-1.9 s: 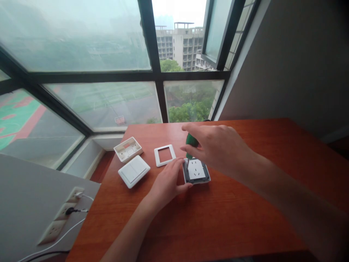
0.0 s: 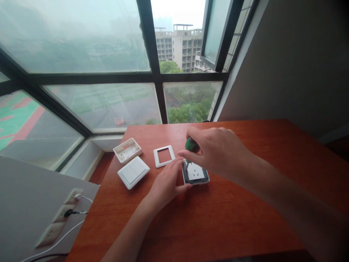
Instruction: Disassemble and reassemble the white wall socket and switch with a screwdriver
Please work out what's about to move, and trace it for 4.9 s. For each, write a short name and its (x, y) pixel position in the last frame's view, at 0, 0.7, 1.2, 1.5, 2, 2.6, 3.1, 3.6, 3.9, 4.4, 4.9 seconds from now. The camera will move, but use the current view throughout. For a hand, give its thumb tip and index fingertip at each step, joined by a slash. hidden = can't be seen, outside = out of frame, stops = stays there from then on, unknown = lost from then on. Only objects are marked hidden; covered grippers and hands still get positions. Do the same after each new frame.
green-handled screwdriver: (190, 148) (189, 148) (189, 148) (191, 148) (191, 147) (219, 146) (212, 155) (214, 161) (215, 162) stops
white socket cover frame: (164, 156) (164, 156) (164, 156) (164, 156) (164, 156) (164, 156) (164, 156) (164, 156) (165, 155) (185, 158) (196, 169)
left hand: (188, 186)/(187, 164) (189, 186)/(187, 164) (189, 186)/(187, 163) (189, 186)/(187, 163) (189, 186)/(187, 163) (188, 186)/(186, 162) (166, 182)/(167, 169) (157, 172)/(159, 168) (164, 163)/(164, 167) (184, 171)/(183, 174) (195, 182)/(197, 177)
right hand: (182, 151)/(192, 143) (183, 153)/(192, 147) (187, 150)/(188, 145) (187, 148)/(188, 143) (186, 147)/(193, 144) (235, 139)/(233, 142) (225, 160)/(225, 160) (221, 164)/(214, 162) (219, 166)/(214, 164) stops

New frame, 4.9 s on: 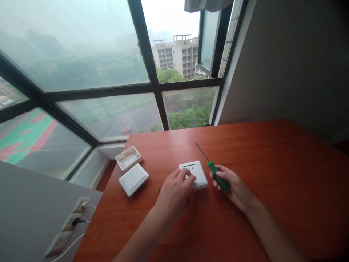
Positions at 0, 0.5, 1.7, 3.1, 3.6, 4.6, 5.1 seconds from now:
green-handled screwdriver: (213, 169) (206, 167) (203, 169) (214, 166) (261, 157) (199, 166) (210, 163)
white wall socket with back box: (194, 176) (193, 176) (192, 176) (202, 173) (244, 160) stops
white socket cover frame: (193, 175) (193, 176) (192, 175) (202, 173) (245, 160) stops
white plastic switch back box: (129, 158) (129, 158) (129, 158) (129, 158) (129, 158) (130, 156) (188, 170)
left hand: (193, 188)/(195, 183) (191, 191)/(189, 166) (189, 188)/(184, 164) (196, 174)/(194, 183) (240, 162)/(232, 164) (135, 161)/(134, 164) (188, 185)/(190, 187)
right hand: (215, 172)/(212, 171) (203, 174)/(202, 169) (202, 177)/(201, 166) (214, 171)/(211, 168) (258, 160)/(260, 159) (200, 172)/(198, 172) (207, 168)/(207, 170)

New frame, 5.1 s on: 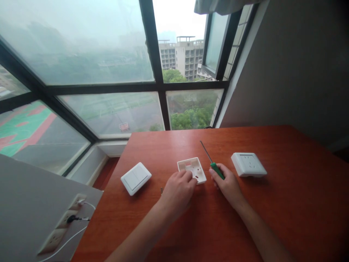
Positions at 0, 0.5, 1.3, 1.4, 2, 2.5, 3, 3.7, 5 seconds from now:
green-handled screwdriver: (213, 165) (210, 167) (210, 167) (210, 167) (207, 168) (210, 165) stops
white plastic switch back box: (192, 171) (196, 175) (197, 175) (197, 176) (195, 176) hidden hidden hidden hidden
wall switch body with grey mechanism: (136, 179) (136, 179) (138, 178) (138, 178) (166, 173) (197, 173) stops
white switch cover frame: (136, 178) (136, 178) (138, 177) (138, 177) (166, 172) (197, 173) stops
white switch rocker: (140, 175) (140, 175) (141, 174) (141, 174) (168, 170) (199, 171) (199, 172) stops
white switch rocker: (132, 180) (132, 180) (134, 181) (134, 181) (161, 177) (192, 175) stops
left hand: (191, 187)/(193, 188) (193, 187)/(195, 185) (144, 186)/(139, 165) (144, 185)/(139, 164) (164, 184)/(166, 160) (193, 187)/(199, 163) (196, 187)/(201, 163) (199, 193)/(201, 163) (201, 193)/(202, 169)
right hand: (210, 170)/(211, 172) (206, 174)/(208, 173) (209, 175)/(209, 172) (208, 175)/(209, 173) (205, 175)/(203, 170) (208, 170)/(205, 169) stops

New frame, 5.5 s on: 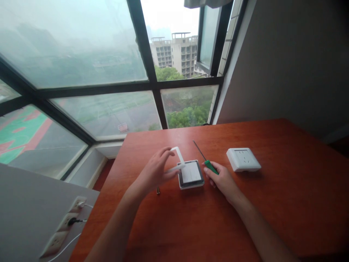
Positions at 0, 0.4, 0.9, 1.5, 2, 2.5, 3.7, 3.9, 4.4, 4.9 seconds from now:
green-handled screwdriver: (207, 163) (206, 164) (202, 166) (205, 164) (231, 171) (225, 171) (228, 179) (229, 177) (222, 173) (213, 172)
white switch cover frame: (173, 160) (158, 167) stops
white switch rocker: (195, 172) (195, 172) (194, 172) (194, 172) (194, 172) (194, 172) (186, 164) (162, 162) (152, 166) (152, 166)
left hand: (177, 171)/(176, 159) (163, 175)/(163, 165) (161, 193)/(163, 189) (193, 182)/(193, 166) (195, 183)/(197, 170) (195, 183)/(196, 172) (189, 171)/(188, 163) (166, 167)/(164, 163) (182, 182)/(183, 166) (188, 184)/(191, 169)
right hand: (204, 167)/(202, 167) (203, 169)/(201, 167) (199, 174)/(199, 166) (204, 169)/(202, 165) (235, 178)/(229, 173) (230, 173)/(228, 173) (230, 182)/(228, 183) (231, 181)/(228, 180) (228, 177)/(224, 176) (219, 172)/(214, 173)

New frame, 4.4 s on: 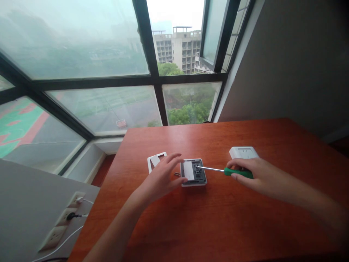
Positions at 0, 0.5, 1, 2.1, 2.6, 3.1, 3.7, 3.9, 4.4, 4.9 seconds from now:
green-handled screwdriver: (226, 171) (217, 170) (223, 180) (218, 167) (210, 169) (210, 169) (214, 168) (222, 165) (217, 167) (217, 167)
white switch rocker: (188, 171) (188, 172) (187, 170) (156, 160) stops
small metal screws: (177, 174) (177, 174) (177, 174) (177, 174) hidden hidden (174, 172) (180, 164) (191, 162) (185, 169)
left hand: (185, 179)/(186, 163) (190, 182)/(193, 166) (190, 179)/(191, 163) (174, 172)/(178, 169) (177, 176)/(179, 177) (175, 175)/(174, 178) (172, 166)/(173, 167) (178, 166)/(180, 165) (188, 164)/(192, 163) (182, 169)/(186, 170)
right hand: (232, 175)/(227, 175) (224, 170)/(217, 171) (227, 180)/(221, 178) (218, 170)/(217, 171) (210, 173)/(210, 173) (211, 173)/(210, 174) (218, 175)/(214, 169) (231, 174)/(222, 165) (225, 173)/(218, 166) (224, 173)/(218, 167)

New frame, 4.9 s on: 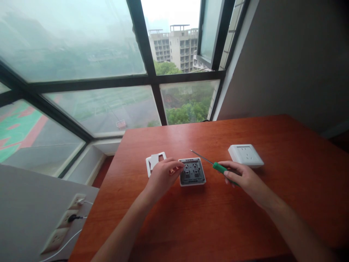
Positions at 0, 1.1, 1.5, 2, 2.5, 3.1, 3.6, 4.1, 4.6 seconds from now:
green-handled screwdriver: (215, 166) (214, 166) (215, 164) (214, 154) (212, 158) (202, 166) (206, 162) (213, 160) (211, 160)
left hand: (181, 169)/(185, 169) (180, 170)/(184, 172) (185, 177)/(185, 161) (188, 187)/(189, 162) (188, 188)/(190, 163) (190, 192)/(192, 162) (187, 190)/(191, 162) (193, 190)/(190, 159) (191, 185)/(190, 158)
right hand: (223, 172)/(217, 165) (222, 172)/(216, 165) (223, 170)/(217, 162) (222, 160)/(216, 153) (219, 163)/(212, 157) (204, 172)/(199, 167) (204, 170)/(201, 163) (206, 165)/(205, 162) (205, 166)/(203, 161)

